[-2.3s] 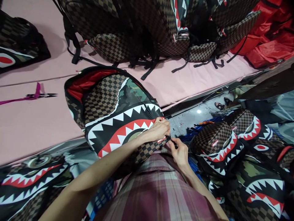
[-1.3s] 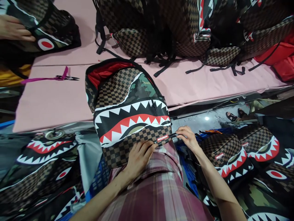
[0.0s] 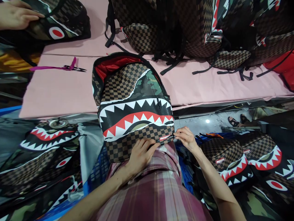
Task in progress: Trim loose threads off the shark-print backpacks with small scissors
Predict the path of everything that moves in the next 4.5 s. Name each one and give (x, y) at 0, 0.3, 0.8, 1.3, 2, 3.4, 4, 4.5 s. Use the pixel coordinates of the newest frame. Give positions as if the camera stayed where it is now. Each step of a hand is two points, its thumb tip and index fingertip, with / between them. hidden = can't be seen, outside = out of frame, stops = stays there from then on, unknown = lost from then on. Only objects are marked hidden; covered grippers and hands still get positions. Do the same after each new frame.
small black thread snips: (173, 136) (167, 137) (178, 134) (177, 134) (175, 134) (168, 136) (165, 139) (175, 124)
right hand: (175, 138)/(172, 135) (171, 139)/(168, 136) (180, 135)/(177, 133) (179, 133)/(177, 133) (178, 134)/(176, 134) (171, 135)/(169, 135) (167, 136)/(165, 136) (177, 127)/(176, 126)

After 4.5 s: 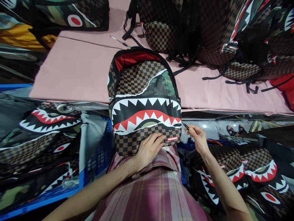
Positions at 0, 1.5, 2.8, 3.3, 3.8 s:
checkered shark-print backpack: (145, 103) (145, 107) (151, 111) (151, 109) (152, 109)
small black thread snips: (186, 126) (191, 115) (177, 82) (175, 80) (171, 78)
left hand: (163, 144)/(166, 138) (119, 109)/(120, 108) (162, 77)/(162, 80) (164, 77)/(164, 80) (166, 75)/(165, 81)
right hand: (188, 129)/(185, 128) (187, 115)/(184, 116) (177, 83)/(176, 81) (175, 81)/(173, 80) (175, 78)/(173, 79)

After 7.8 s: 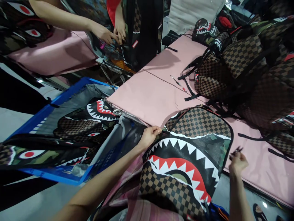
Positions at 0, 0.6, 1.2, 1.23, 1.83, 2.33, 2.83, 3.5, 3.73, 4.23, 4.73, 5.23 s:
checkered shark-print backpack: (186, 160) (178, 162) (175, 164) (175, 164) (177, 161) (187, 166) (187, 168) (185, 163) (188, 169) (173, 164) (176, 164) (177, 165)
small black thread snips: hidden (177, 137) (169, 134) (169, 134) (202, 140) (273, 199) (235, 219) (216, 216) (227, 183) (197, 151) (197, 152) (199, 153)
left hand: (162, 131)/(163, 133) (163, 134)/(163, 134) (162, 132)/(161, 132) (162, 132)/(161, 132) (149, 121)/(148, 124) (202, 122)/(200, 112) (155, 168)/(154, 173) (192, 152)/(189, 153) (188, 164)/(186, 163) (172, 153)/(169, 149) (173, 153)/(172, 147) (175, 153)/(174, 147)

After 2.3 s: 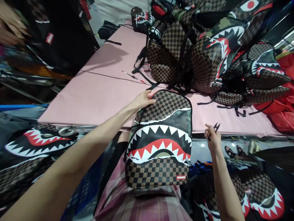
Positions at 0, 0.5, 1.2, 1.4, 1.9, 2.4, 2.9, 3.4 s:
checkered shark-print backpack: (160, 140) (160, 141) (159, 140) (162, 142) (151, 147) (153, 146) stops
small black thread snips: (215, 130) (198, 153) (190, 161) (189, 135) (168, 127) (169, 128) stops
left hand: (158, 100)/(156, 93) (131, 156)/(132, 162) (162, 129)/(160, 131) (161, 139)/(161, 140) (146, 138)/(144, 138) (148, 138)/(146, 135) (149, 137)/(148, 133) (150, 138)/(142, 136)
right hand: (209, 125)/(205, 125) (189, 152)/(187, 152) (186, 161)/(184, 160) (187, 137)/(182, 134) (168, 128)/(169, 128) (171, 129)/(171, 129) stops

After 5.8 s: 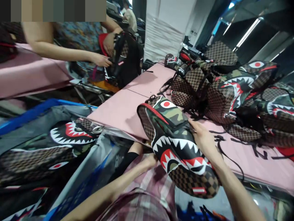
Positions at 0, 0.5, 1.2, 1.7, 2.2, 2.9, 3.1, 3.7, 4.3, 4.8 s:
checkered shark-print backpack: (178, 146) (172, 144) (170, 149) (187, 149) (175, 161) (174, 158) (174, 156) (157, 165) (159, 174) (155, 172)
small black thread snips: hidden (185, 132) (177, 129) (222, 127) (210, 150) hidden hidden hidden (177, 161) (175, 176)
left hand: (159, 157)/(160, 161) (167, 125)/(159, 126) (162, 121)/(161, 122) (153, 126)/(151, 127) (158, 138)/(158, 137) (152, 134)/(154, 134) (156, 119)/(157, 117) (163, 136)/(154, 140) (167, 152)/(177, 142) (160, 153)/(177, 138)
right hand: (197, 131)/(191, 120) (188, 133)/(182, 120) (183, 128)/(172, 122) (217, 123)/(215, 126) (208, 145)/(206, 145) (164, 199)/(149, 191) (164, 198)/(150, 190) (183, 187)/(174, 183) (170, 165)/(174, 165) (164, 182)/(171, 181)

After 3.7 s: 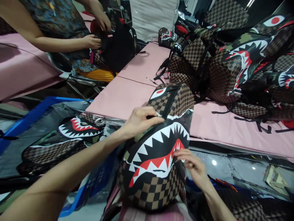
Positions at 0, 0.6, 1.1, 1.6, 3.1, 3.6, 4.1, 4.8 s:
checkered shark-print backpack: (158, 147) (162, 156) (158, 154) (163, 147) (162, 139) (163, 139) (164, 139) (165, 141)
small black thread snips: hidden (180, 142) (177, 156) (178, 171) hidden hidden hidden hidden
left hand: (162, 120)/(153, 124) (169, 135)/(179, 125) (163, 137)/(179, 121) (153, 161)/(153, 157) (139, 174)/(150, 170) (141, 173)/(149, 171) (142, 172)/(151, 170) (138, 184)/(149, 178)
right hand: (187, 165)/(177, 162) (172, 146)/(177, 147) (167, 162)/(174, 161) (173, 162)/(173, 165) (156, 150)/(156, 151) (153, 150)/(158, 152) (156, 148)/(158, 150) (170, 177)/(164, 175)

